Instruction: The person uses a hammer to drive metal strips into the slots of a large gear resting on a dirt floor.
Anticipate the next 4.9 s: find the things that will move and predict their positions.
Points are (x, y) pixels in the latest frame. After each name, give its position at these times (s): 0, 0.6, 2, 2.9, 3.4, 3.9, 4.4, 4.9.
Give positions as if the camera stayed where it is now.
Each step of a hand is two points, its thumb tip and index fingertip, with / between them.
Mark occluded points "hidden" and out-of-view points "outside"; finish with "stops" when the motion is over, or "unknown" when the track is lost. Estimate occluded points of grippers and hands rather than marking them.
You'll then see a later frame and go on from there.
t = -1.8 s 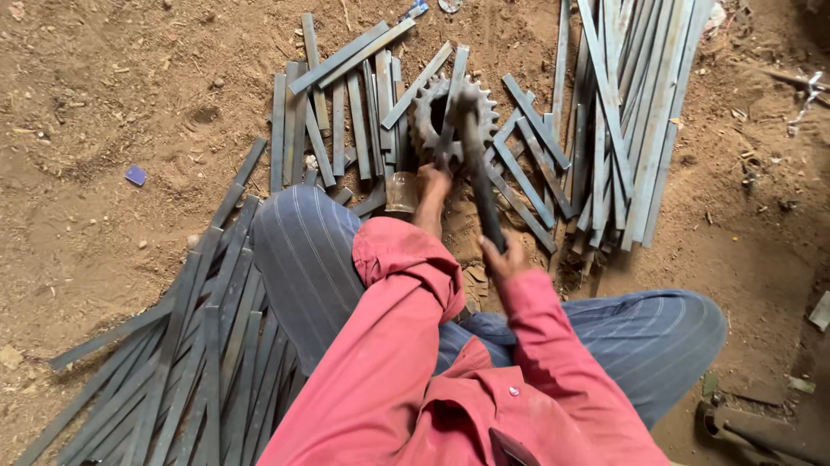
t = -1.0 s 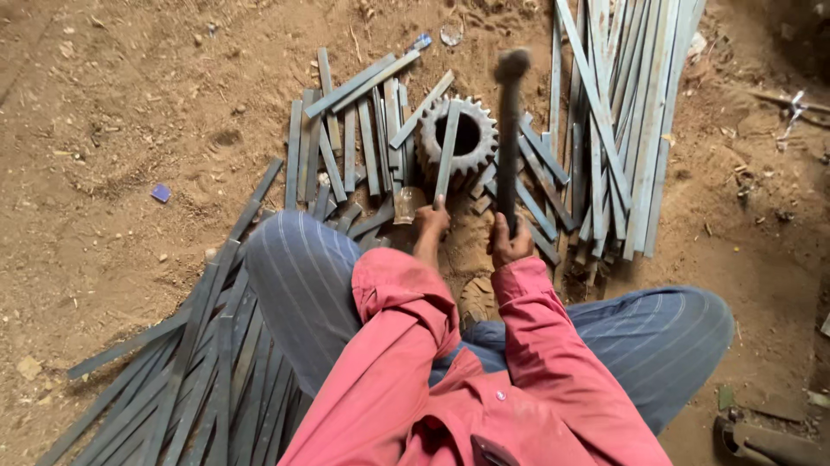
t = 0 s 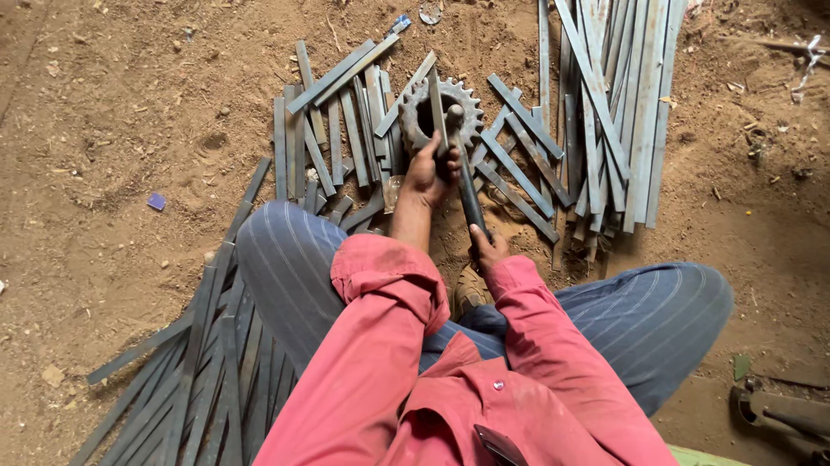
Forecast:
ball-peen hammer with dark handle: (466, 179) (476, 178) (462, 151) (489, 186) (481, 187) (489, 188) (492, 203) (483, 201)
short flat steel strip: (437, 110) (418, 127) (422, 102) (427, 93) (423, 91) hidden hidden hidden
short flat steel strip: hidden hidden hidden hidden hidden hidden (347, 208) (380, 83)
left hand: (434, 132)/(448, 146) (421, 171)/(421, 182) (431, 151)/(431, 172) (422, 105)/(433, 129) (442, 121)/(449, 127) (442, 142)/(425, 138) (382, 162)/(368, 179) (388, 127)/(385, 130)
right hand: (475, 226)/(474, 237) (487, 241)/(486, 247) (467, 230)/(481, 214) (492, 243)/(512, 251) (484, 240)/(498, 252) (480, 238)/(496, 249) (483, 254)/(499, 260) (474, 251)/(496, 257)

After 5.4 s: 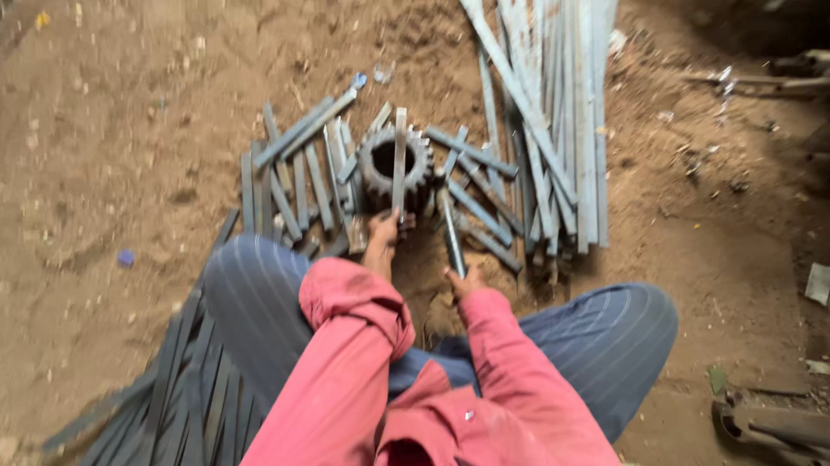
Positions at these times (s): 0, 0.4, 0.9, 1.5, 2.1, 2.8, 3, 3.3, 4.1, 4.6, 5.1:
ball-peen hammer with dark handle: (451, 230) (448, 221) (450, 221) (466, 232) (461, 231) (460, 230) (457, 227) (466, 223) (521, 105) (448, 126) (448, 191)
short flat steel strip: (399, 162) (390, 146) (393, 139) (417, 156) (419, 150) (386, 135) (385, 132) (387, 142) (391, 160) stops
left hand: (399, 204)/(404, 207) (395, 171)/(402, 181) (391, 158)/(401, 166) (437, 201)/(427, 198) (417, 193)/(417, 214) (386, 144)/(403, 154) (388, 149)/(401, 157) (390, 190)/(392, 198) (398, 212)/(392, 220) (396, 203)/(390, 213) (391, 192)/(390, 209)
right hand: (443, 267)/(459, 273) (445, 260)/(458, 263) (447, 263)/(463, 268) (454, 255)/(456, 269) (452, 256)/(455, 271) (450, 257)/(454, 273) (447, 261)/(454, 269) (451, 271)/(459, 268) (486, 182)/(503, 178) (448, 194)/(458, 188) (452, 246)/(471, 232)

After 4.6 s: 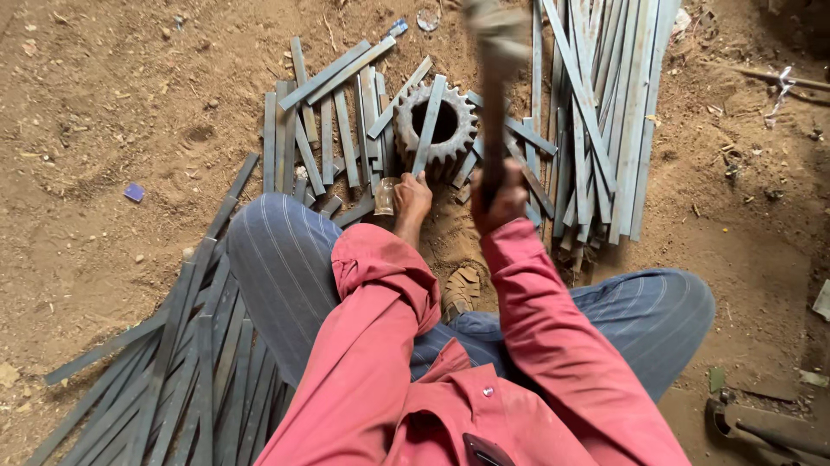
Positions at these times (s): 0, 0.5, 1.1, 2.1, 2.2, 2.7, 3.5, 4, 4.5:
ball-peen hammer with dark handle: (494, 97) (477, 167) (472, 170) (504, 133) (489, 163) (486, 162) (485, 136) (480, 176) (476, 170)
short flat steel strip: (429, 127) (424, 123) (441, 116) (434, 125) (434, 122) (440, 98) (434, 121) (431, 85) (416, 110)
left hand: (420, 173)/(411, 183) (415, 160)/(411, 178) (435, 120)/(464, 148) (424, 160)/(433, 187) (426, 156)/(435, 181) (443, 129)/(453, 144) (429, 161)/(432, 176) (431, 129)/(423, 137) (420, 127)/(434, 140)
right hand: (484, 171)/(495, 166) (475, 225)/(496, 212) (462, 224)/(478, 232) (495, 199)/(498, 203) (486, 214)/(492, 221) (481, 214)/(483, 226) (483, 210)/(498, 194) (479, 234)/(499, 234) (476, 229)/(490, 237)

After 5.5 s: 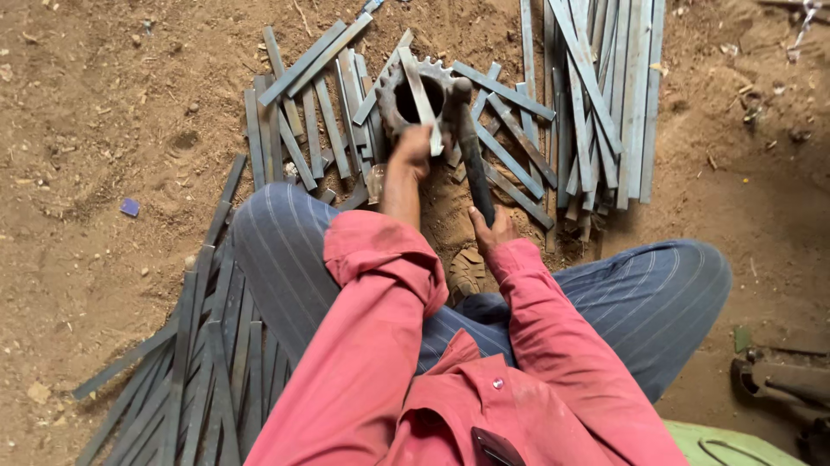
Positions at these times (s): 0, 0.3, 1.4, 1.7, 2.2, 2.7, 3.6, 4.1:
ball-peen hammer with dark handle: (471, 153) (490, 136) (477, 137) (476, 132) (490, 102) (479, 92) (473, 149) (696, 201)
short flat steel strip: (420, 101) (408, 121) (420, 92) (427, 74) (420, 86) (421, 85) (418, 87) (417, 110)
left hand: (430, 121)/(445, 127) (415, 155)/(428, 178) (419, 110)/(435, 120) (424, 78)/(452, 88) (416, 130)/(415, 142) (411, 139)/(406, 142) (427, 130)/(429, 134) (404, 160)/(400, 169)
right hand: (473, 208)/(487, 215) (478, 215)/(479, 211) (479, 197)/(503, 197) (477, 195)/(499, 199) (489, 191)/(488, 181) (477, 170)/(487, 172) (478, 199)/(489, 199) (542, 188)/(546, 144)

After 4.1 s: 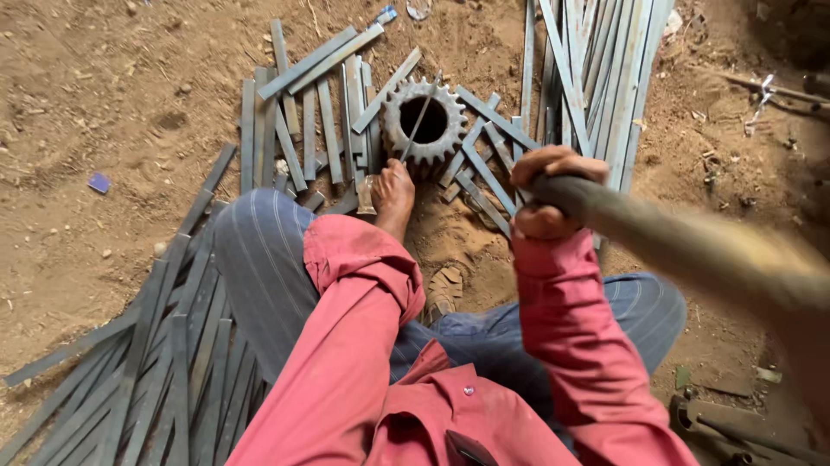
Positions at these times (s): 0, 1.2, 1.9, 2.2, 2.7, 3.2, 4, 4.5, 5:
ball-peen hammer with dark handle: (687, 246) (481, 175) (463, 132) (473, 148) (479, 159) (611, 209) (464, 166) (466, 172) (459, 170)
short flat steel strip: (420, 120) (423, 117) (423, 114) (423, 110) (424, 97) (422, 119) (415, 114) (426, 94) (425, 101)
left hand: (402, 168)/(396, 175) (431, 139)/(443, 147) (422, 154)/(414, 170) (424, 139)/(431, 153) (422, 133)/(428, 137) (402, 172)/(399, 170) (422, 161)/(406, 166) (405, 70)/(404, 66) (421, 114)/(438, 126)
right hand: (546, 216)/(553, 174) (475, 217)/(479, 232) (462, 195)/(476, 188) (474, 204)/(481, 213) (469, 209)/(475, 210) (504, 210)/(511, 196) (458, 224)/(482, 217) (460, 227)/(479, 227) (452, 224)/(474, 220)

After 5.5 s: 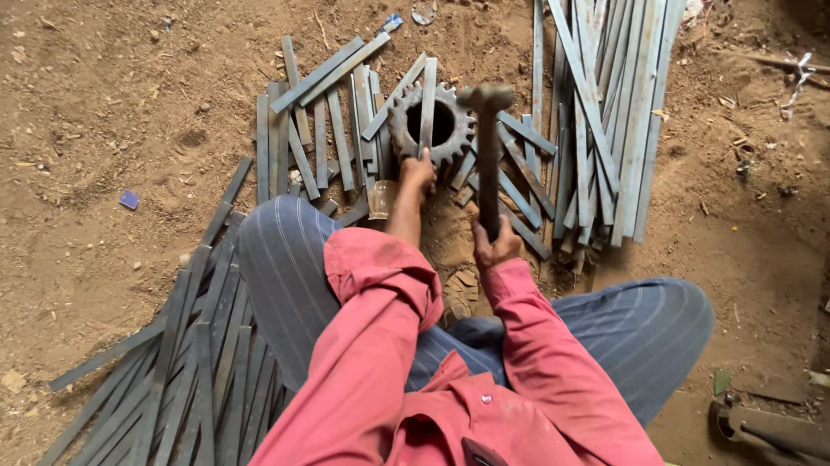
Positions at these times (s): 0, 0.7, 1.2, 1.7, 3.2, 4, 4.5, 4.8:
ball-peen hammer with dark handle: (488, 162) (470, 116) (484, 156) (483, 151) (481, 158) (674, 185) (479, 157) (478, 167)
short flat steel strip: (427, 110) (431, 123) (440, 118) (446, 97) (446, 93) (437, 114) (426, 111) (436, 107)
left hand: (429, 148)/(433, 171) (428, 162)/(425, 181) (442, 159)/(429, 176) (435, 85)/(458, 124) (443, 103)/(465, 123) (416, 169)/(408, 160) (415, 153)/(414, 170) (431, 142)/(427, 150)
right hand: (474, 232)/(483, 216) (468, 185)/(484, 169) (485, 208)/(510, 199) (477, 203)/(502, 200) (479, 212)/(497, 218) (527, 181)/(531, 171) (474, 212)/(488, 216) (474, 218)/(491, 223)

